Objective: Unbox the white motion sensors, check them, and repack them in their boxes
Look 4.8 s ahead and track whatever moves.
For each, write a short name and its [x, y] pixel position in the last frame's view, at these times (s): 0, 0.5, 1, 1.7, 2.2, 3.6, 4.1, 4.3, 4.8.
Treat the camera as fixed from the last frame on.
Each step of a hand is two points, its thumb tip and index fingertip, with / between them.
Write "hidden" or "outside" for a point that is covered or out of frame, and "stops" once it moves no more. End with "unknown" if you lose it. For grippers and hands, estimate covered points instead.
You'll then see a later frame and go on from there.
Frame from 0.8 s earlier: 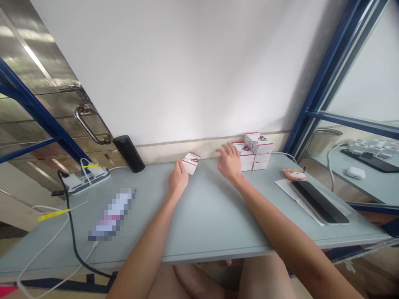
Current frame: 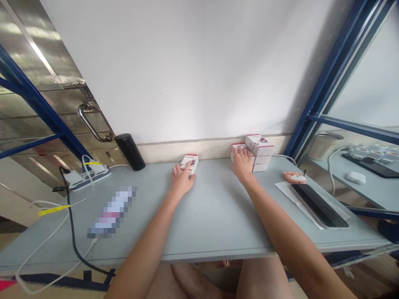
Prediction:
white and red sensor box: [242, 154] [241, 153] [216, 149] [204, 169] [210, 171] [211, 181] [202, 178] stops
left hand: [193, 175]/[190, 162] [195, 173]/[189, 160] [202, 168]/[197, 157] [205, 181]/[194, 160] [206, 184]/[202, 162] [211, 189]/[212, 179] [211, 186]/[200, 179] [211, 186]/[203, 174] [208, 182]/[200, 176]
right hand: [239, 160]/[232, 148] [240, 158]/[233, 148] [221, 151]/[222, 143] [211, 165]/[212, 158] [215, 169]/[218, 166] [221, 166]/[218, 162] [214, 185]/[204, 179] [220, 175]/[213, 170] [207, 176]/[206, 171]

